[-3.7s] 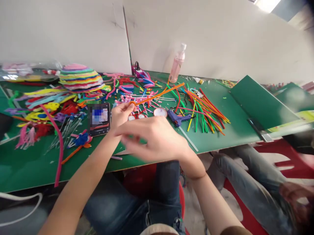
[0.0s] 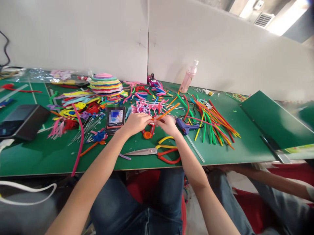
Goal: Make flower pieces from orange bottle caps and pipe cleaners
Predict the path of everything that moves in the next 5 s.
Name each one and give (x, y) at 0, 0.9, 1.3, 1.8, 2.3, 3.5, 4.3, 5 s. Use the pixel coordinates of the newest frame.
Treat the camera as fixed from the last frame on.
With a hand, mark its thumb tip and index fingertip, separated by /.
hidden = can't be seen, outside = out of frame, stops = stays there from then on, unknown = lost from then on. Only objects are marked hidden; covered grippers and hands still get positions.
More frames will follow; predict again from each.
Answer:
orange pipe cleaner: (166, 113) (164, 118) (167, 117) (163, 116) (165, 114) (160, 115) stops
left hand: (152, 120)/(150, 123) (152, 119)/(152, 119) (154, 115)/(154, 115) (152, 118)/(152, 120) (156, 116)/(156, 115) (154, 114)/(153, 114) (152, 118)/(151, 118) (154, 115)/(153, 117)
right hand: (153, 121)/(153, 123) (154, 119)/(153, 121) (155, 115)/(154, 117) (154, 119)/(154, 117) (155, 114)/(155, 117) (154, 115)/(153, 115) (155, 118)/(153, 121) (154, 115)/(155, 120)

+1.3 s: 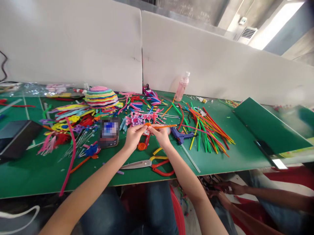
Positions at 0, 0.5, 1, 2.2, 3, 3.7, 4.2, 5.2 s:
orange pipe cleaner: (161, 127) (157, 126) (159, 125) (154, 126) (152, 127) (151, 125) (150, 131) (151, 127)
left hand: (148, 126)/(148, 125) (146, 128)/(146, 130) (149, 127)/(150, 125) (147, 125)/(147, 125) (146, 129)/(146, 128) (147, 126)/(147, 127) (147, 133)/(143, 135) (145, 126)/(147, 126)
right hand: (148, 126)/(148, 127) (148, 129)/(148, 127) (148, 125)/(149, 128) (147, 126)/(147, 126) (149, 128)/(147, 131) (147, 126)/(148, 130) (147, 133)/(148, 136) (145, 127)/(149, 133)

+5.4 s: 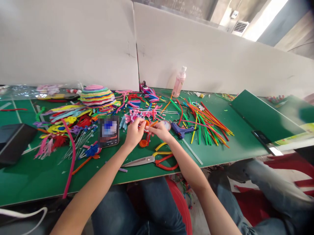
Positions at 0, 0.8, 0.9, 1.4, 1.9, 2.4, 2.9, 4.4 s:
right hand: (145, 126)/(149, 131) (148, 122)/(151, 126) (149, 122)/(151, 126) (146, 125)/(151, 129) (149, 123)/(149, 125) (148, 127)/(148, 126) (149, 121)/(155, 120) (150, 120)/(149, 121)

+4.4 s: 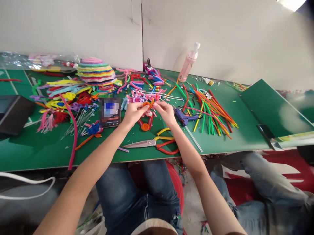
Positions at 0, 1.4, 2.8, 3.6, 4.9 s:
orange pipe cleaner: (148, 105) (149, 114) (151, 110) (151, 108) (152, 105)
right hand: (154, 103)/(152, 104) (150, 114)/(150, 115) (153, 108)/(152, 113) (153, 108)/(152, 112) (152, 106)/(154, 112)

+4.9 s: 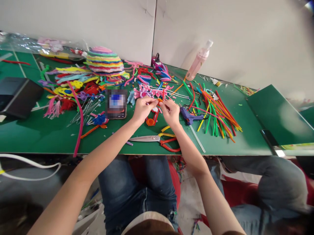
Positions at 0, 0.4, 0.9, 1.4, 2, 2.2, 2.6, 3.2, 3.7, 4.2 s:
blue hot glue gun: (189, 116) (189, 116) (189, 116) (189, 116) (188, 117) (192, 114) (189, 112) (179, 115) (174, 119) (174, 119)
right hand: (161, 102)/(160, 108) (159, 102)/(158, 106) (160, 106)/(158, 106) (162, 106)/(165, 100) (197, 121)/(188, 114) (195, 120)/(189, 113) (183, 116)/(187, 117) (174, 118)/(180, 121) (173, 123)/(174, 120) (173, 123)/(174, 121)

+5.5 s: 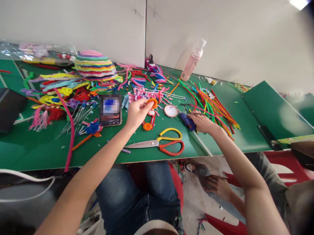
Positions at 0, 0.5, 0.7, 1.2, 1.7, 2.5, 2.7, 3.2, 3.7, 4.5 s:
right hand: (196, 125)/(187, 117) (170, 114)/(170, 115) (154, 108)/(155, 106) (155, 107)/(156, 111) (155, 109)/(157, 111) (155, 108)/(154, 109) (155, 108)/(154, 109) (155, 108)/(155, 109) stops

